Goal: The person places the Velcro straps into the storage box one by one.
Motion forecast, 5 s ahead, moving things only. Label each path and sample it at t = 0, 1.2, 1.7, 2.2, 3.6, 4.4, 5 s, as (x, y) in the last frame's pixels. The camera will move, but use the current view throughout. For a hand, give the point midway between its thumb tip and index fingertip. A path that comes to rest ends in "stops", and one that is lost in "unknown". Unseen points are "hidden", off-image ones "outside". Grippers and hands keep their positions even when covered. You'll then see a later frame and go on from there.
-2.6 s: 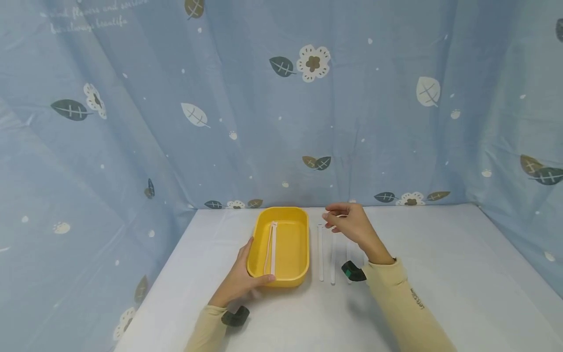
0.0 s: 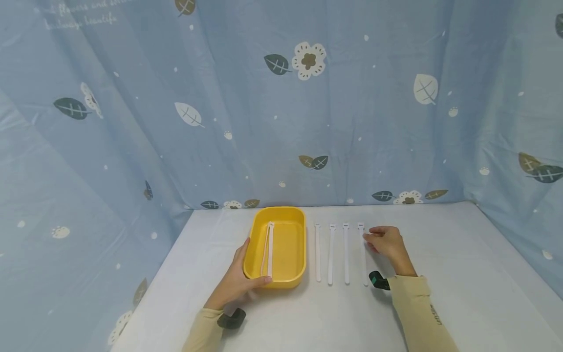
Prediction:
white Velcro strap: (363, 254) (363, 254) (360, 253) (359, 252) (358, 247) (353, 241) (347, 238)
right hand: (368, 236) (364, 244) (363, 244) (362, 245) (361, 240) (356, 234) (349, 230)

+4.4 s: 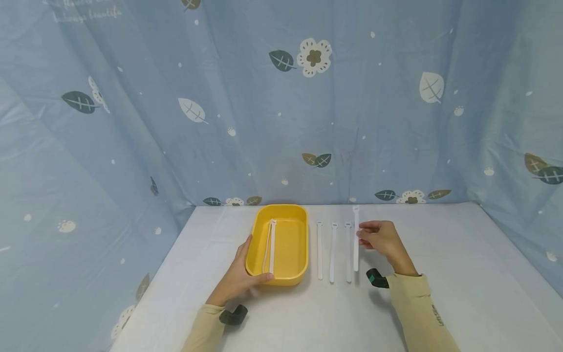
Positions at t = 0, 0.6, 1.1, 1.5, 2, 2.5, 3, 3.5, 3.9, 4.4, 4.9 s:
white Velcro strap: (356, 240) (350, 236) (341, 231) (335, 228) (328, 225) (317, 224) (308, 224) (301, 226) (293, 228) (283, 230) (275, 233)
right hand: (359, 232) (352, 228) (343, 222) (337, 220) (330, 217) (318, 216) (309, 217) (301, 218) (294, 221) (284, 223) (276, 226)

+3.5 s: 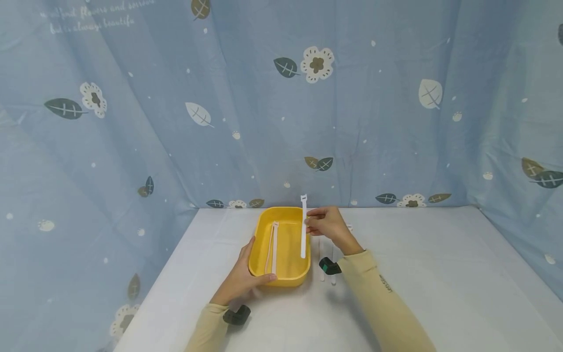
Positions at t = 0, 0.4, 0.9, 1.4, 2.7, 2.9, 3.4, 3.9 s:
white Velcro strap: (304, 227) (295, 229) (286, 231) (277, 234) (268, 239) (267, 241) (268, 243) (268, 245)
right hand: (304, 220) (296, 222) (286, 224) (278, 227) (269, 234) (268, 236) stops

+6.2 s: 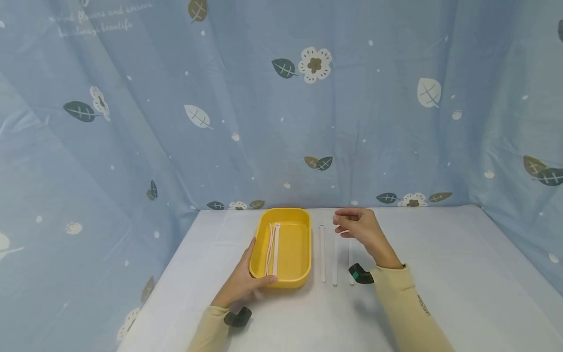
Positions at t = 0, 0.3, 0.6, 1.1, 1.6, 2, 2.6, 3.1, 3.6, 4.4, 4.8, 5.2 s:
right hand: (334, 217) (345, 220) (351, 224) (356, 234) (354, 240) (351, 243) (350, 246) (351, 244) (355, 244) (353, 243) (349, 241) (347, 239)

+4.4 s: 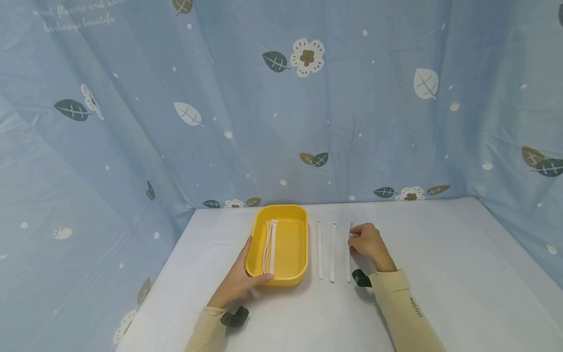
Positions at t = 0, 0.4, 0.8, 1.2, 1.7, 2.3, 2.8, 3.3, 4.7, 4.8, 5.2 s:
white Velcro strap: (349, 251) (345, 250) (342, 247) (339, 245) (337, 242) (333, 241) (324, 237) (314, 231) (291, 230) (290, 230) (286, 232)
right hand: (351, 239) (346, 237) (344, 235) (342, 233) (339, 231) (334, 227) (327, 223) (316, 218) (291, 220) stops

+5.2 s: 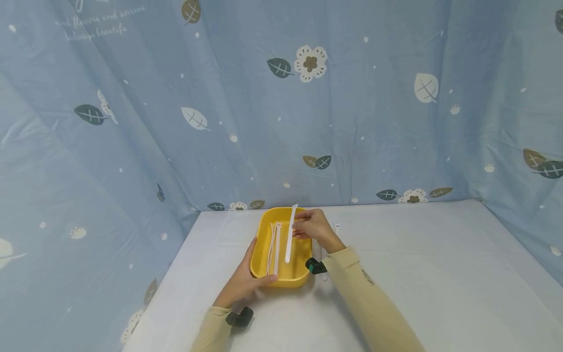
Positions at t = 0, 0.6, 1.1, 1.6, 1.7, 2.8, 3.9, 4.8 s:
white Velcro strap: (290, 234) (286, 236) (285, 237) (284, 240) (283, 241) (282, 244) stops
right hand: (291, 223) (288, 226) (286, 227) (285, 229) (285, 228) (283, 234) (282, 236) (287, 223)

